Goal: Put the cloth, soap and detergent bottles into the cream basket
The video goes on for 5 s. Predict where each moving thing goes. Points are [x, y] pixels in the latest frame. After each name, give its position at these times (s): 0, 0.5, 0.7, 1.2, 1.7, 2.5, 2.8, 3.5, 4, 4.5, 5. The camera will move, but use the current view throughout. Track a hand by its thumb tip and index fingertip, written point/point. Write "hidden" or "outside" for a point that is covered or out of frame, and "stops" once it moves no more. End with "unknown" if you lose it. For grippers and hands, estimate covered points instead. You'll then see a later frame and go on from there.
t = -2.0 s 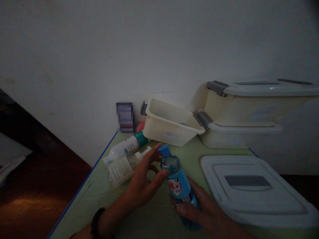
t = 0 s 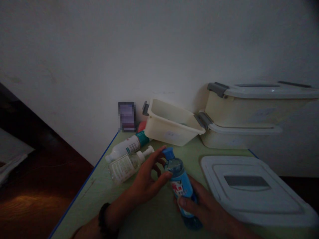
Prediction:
blue detergent bottle: [182, 189] [192, 145] [191, 137] [191, 136] [204, 156] [208, 175] [198, 163] [211, 126] [205, 129] [227, 114] [216, 112]
cream plastic basket: [172, 125] [172, 125] [172, 125] [172, 125] [172, 125] [172, 125] [172, 125] [172, 125] [173, 122] [178, 111] [192, 131]
left hand: [169, 174]/[165, 149] [172, 144]/[172, 120] [177, 146]/[170, 127] [181, 134]/[180, 115] [180, 132]/[178, 126] [175, 120]/[171, 142] [174, 117]/[170, 133] [161, 128]/[161, 116] [162, 128]/[164, 126] [150, 121]/[151, 123] [156, 133]/[159, 137]
right hand: [178, 201]/[172, 185] [189, 163]/[186, 149] [193, 152]/[191, 141] [189, 152]/[185, 139] [190, 164]/[190, 159] [197, 187]/[188, 176] [179, 169]/[181, 161] [198, 118]/[199, 123] [193, 122]/[197, 123] [215, 105]/[214, 106] [218, 103]/[210, 99]

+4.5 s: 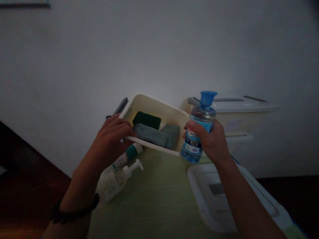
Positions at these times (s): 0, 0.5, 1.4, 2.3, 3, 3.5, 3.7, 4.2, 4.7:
blue detergent bottle: [199, 128] [189, 127] [174, 143] [170, 144] [164, 144] stops
cream plastic basket: [157, 127] [168, 151] [165, 161] hidden [160, 154] [156, 155] [156, 155] [155, 155] [154, 154]
left hand: [133, 136]/[134, 139] [137, 149]/[140, 153] [148, 155]/[151, 155] unknown
right hand: [188, 121]/[190, 121] [188, 121]/[185, 115] [167, 144]/[170, 136] [162, 146]/[166, 136] [163, 155]/[163, 143] [163, 158]/[160, 144] stops

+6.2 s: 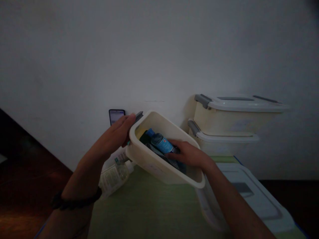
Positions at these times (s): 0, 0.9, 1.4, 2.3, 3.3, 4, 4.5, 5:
blue detergent bottle: [164, 145] [163, 144] [163, 144] [171, 164] stops
cream plastic basket: [163, 151] [163, 149] [162, 149] [165, 157] [174, 165] [173, 164] [175, 166] [173, 168]
right hand: [167, 156]/[161, 145] [166, 156]/[160, 143] [166, 156]/[162, 144] [178, 138]/[176, 133] [183, 137]/[180, 137] [181, 141]/[177, 132] [185, 142]/[178, 137] [185, 144]/[177, 137]

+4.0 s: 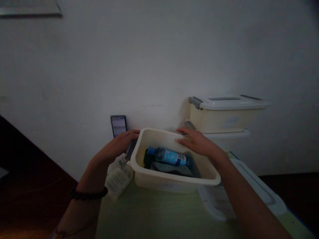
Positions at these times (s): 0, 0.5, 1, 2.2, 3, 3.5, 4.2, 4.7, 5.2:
cream plastic basket: [172, 162] [175, 164] [173, 166] [170, 166] [168, 166] [166, 167] stops
white lid with grey handle: [234, 187] [234, 187] [234, 187] [234, 187] [234, 187] [234, 187] [237, 186] [256, 188] [238, 169]
right hand: [178, 140]/[175, 133] [183, 141]/[176, 137] [183, 143]/[175, 138] [180, 140]/[174, 138] [184, 141]/[180, 137] [223, 172]/[219, 170] [229, 188]/[216, 178] [256, 188]/[243, 181] [242, 168]/[230, 161]

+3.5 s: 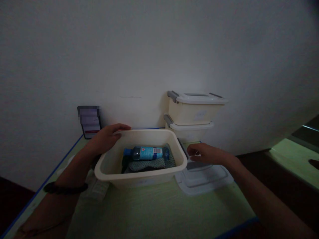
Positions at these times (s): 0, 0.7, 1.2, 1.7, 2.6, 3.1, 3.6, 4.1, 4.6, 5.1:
cream plastic basket: [143, 159] [143, 159] [143, 158] [142, 158] [148, 180] stops
white lid with grey handle: [202, 169] [202, 168] [214, 167] [201, 153] [135, 127] [136, 123] [136, 120] [134, 123] [126, 128] [134, 136]
left hand: [124, 134]/[131, 130] [126, 134]/[131, 130] [126, 133]/[131, 130] [127, 132]/[131, 130] [108, 116]/[109, 104] [108, 112]/[109, 107] [130, 126]/[133, 120] [137, 149]/[128, 126] [131, 162]/[120, 139] [138, 158]/[126, 145]
right hand: [193, 158]/[190, 157] [197, 171]/[188, 164] [215, 167]/[207, 163] [206, 153]/[198, 148] [162, 128]/[158, 119] [165, 116]/[166, 102] [171, 109]/[172, 98] [168, 112]/[167, 99] [162, 116]/[157, 106] [161, 123]/[157, 120]

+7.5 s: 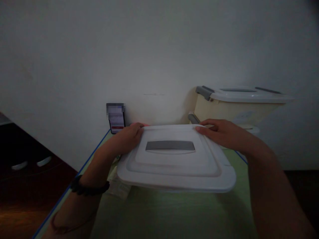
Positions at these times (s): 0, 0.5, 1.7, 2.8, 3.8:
left hand: [144, 129]/[146, 128] [147, 129]/[149, 130] [150, 129]/[153, 129] [150, 130]/[153, 129] [153, 131]/[156, 128]
right hand: [196, 128]/[196, 131] [197, 133]/[197, 136] [195, 132]/[197, 137] [196, 136]/[198, 139] [176, 143]/[176, 132]

